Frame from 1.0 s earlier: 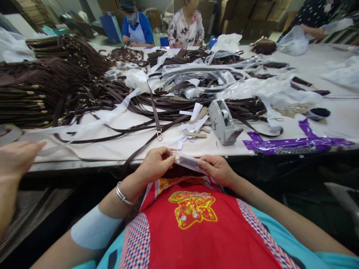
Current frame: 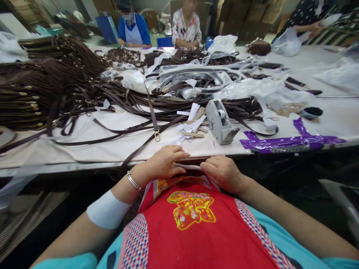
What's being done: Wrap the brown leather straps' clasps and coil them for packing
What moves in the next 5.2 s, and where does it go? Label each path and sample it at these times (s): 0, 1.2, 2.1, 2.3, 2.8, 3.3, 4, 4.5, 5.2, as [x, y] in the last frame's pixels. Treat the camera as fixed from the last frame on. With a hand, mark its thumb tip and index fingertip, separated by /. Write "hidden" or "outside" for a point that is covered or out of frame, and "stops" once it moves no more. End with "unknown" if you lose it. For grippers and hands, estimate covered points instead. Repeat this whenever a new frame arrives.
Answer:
strap in clear plastic sleeve: [188, 167] [193, 153] [199, 167] [184, 139] [192, 150] [187, 140] [201, 156] [172, 129] [192, 164]
left hand: [185, 168]/[188, 159] [191, 153]/[190, 158] [195, 178]/[192, 188] [177, 133]/[182, 144] [186, 155]/[186, 155] [182, 135]/[185, 149] [189, 165]/[186, 167] [160, 113]/[172, 123] [191, 175]/[184, 176]
right hand: [202, 170]/[202, 171] [205, 160]/[200, 158] [212, 160]/[213, 165] [204, 160]/[195, 164] [233, 157]/[224, 165] [207, 160]/[199, 166] [233, 149]/[229, 151] [195, 167]/[197, 166] [218, 157]/[214, 158]

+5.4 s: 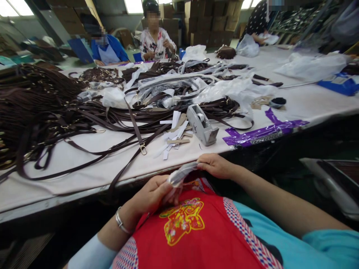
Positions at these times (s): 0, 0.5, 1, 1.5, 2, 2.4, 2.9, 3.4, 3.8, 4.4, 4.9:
strap in clear plastic sleeve: [178, 176] [148, 167] [151, 146] [172, 161] [172, 185] [169, 187] [169, 191] [172, 190] [176, 194] [176, 188] [177, 185]
left hand: [173, 183]/[173, 198] [133, 153]/[143, 164] [155, 149]/[160, 148] [170, 177]/[173, 173] [175, 191]/[176, 193] [173, 192]/[175, 192] [176, 194]/[177, 194] [178, 196]/[179, 196] [181, 201]/[182, 200] [175, 194]/[177, 186] [171, 192]/[171, 189]
right hand: [197, 165]/[200, 170] [182, 168]/[184, 171] [168, 170]/[170, 180] [175, 174]/[177, 182] [185, 171]/[182, 165] [177, 174]/[182, 182] [175, 192]/[178, 199] [176, 199]/[166, 181] [178, 202]/[181, 193] [179, 186]/[184, 188] [177, 195]/[173, 179]

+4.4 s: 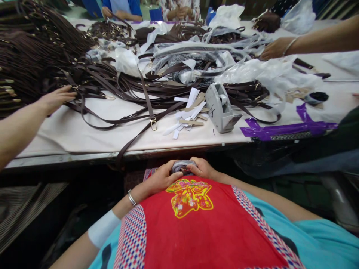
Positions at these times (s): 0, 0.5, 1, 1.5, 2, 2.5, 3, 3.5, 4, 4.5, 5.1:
strap in clear plastic sleeve: [183, 167] [184, 165] [180, 167] [181, 168] [181, 167] [181, 170] [172, 159] [175, 163] [167, 160] [155, 141] [157, 140]
tan and white paper strip: hidden hidden hidden hidden hidden hidden [185, 120] [182, 122] [175, 128] [175, 130] [177, 148]
left hand: [183, 172]/[184, 165] [176, 170]/[177, 167] [182, 174]/[179, 171] [181, 174]/[179, 172] [181, 173]/[179, 175] [183, 169]/[183, 180] [169, 167]/[175, 166] [170, 171]/[178, 170] [162, 169]/[170, 166] [145, 143]/[151, 139] [154, 148]/[159, 149]
right hand: [187, 166]/[190, 168] [184, 173]/[180, 159] [184, 170]/[181, 167] [183, 171]/[182, 169] [183, 176]/[183, 171] [186, 171]/[185, 169] [190, 129]/[188, 129] [185, 128]/[186, 129] [177, 129]/[180, 135] [195, 138]/[194, 134] [194, 150]/[197, 148]

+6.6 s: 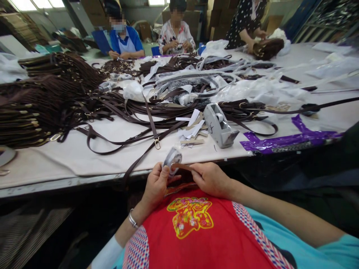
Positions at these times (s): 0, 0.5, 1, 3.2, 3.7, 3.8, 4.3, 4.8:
strap in clear plastic sleeve: [172, 160] [172, 159] [175, 158] hidden hidden hidden [185, 158] [190, 184]
tan and white paper strip: [183, 167] [185, 161] [178, 169] hidden hidden hidden [175, 153] [190, 182]
left hand: [169, 167]/[171, 168] [169, 165]/[165, 162] [176, 171]/[172, 165] unknown
right hand: [193, 173]/[188, 174] [195, 170]/[192, 169] [188, 175]/[178, 172] unknown

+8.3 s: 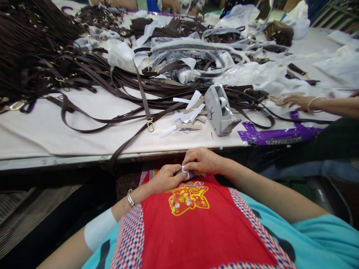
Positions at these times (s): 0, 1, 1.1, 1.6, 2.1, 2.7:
strap in clear plastic sleeve: [188, 174] [184, 176] [183, 175] [183, 157] [161, 156] [135, 170]
tan and white paper strip: [185, 173] [183, 174] [182, 175] [179, 161] [153, 166] [129, 179]
right hand: [184, 169]/[183, 171] [185, 180]/[187, 178] [185, 178]/[188, 177] [196, 161]/[191, 159] [222, 121]/[216, 120] [189, 116]/[183, 111]

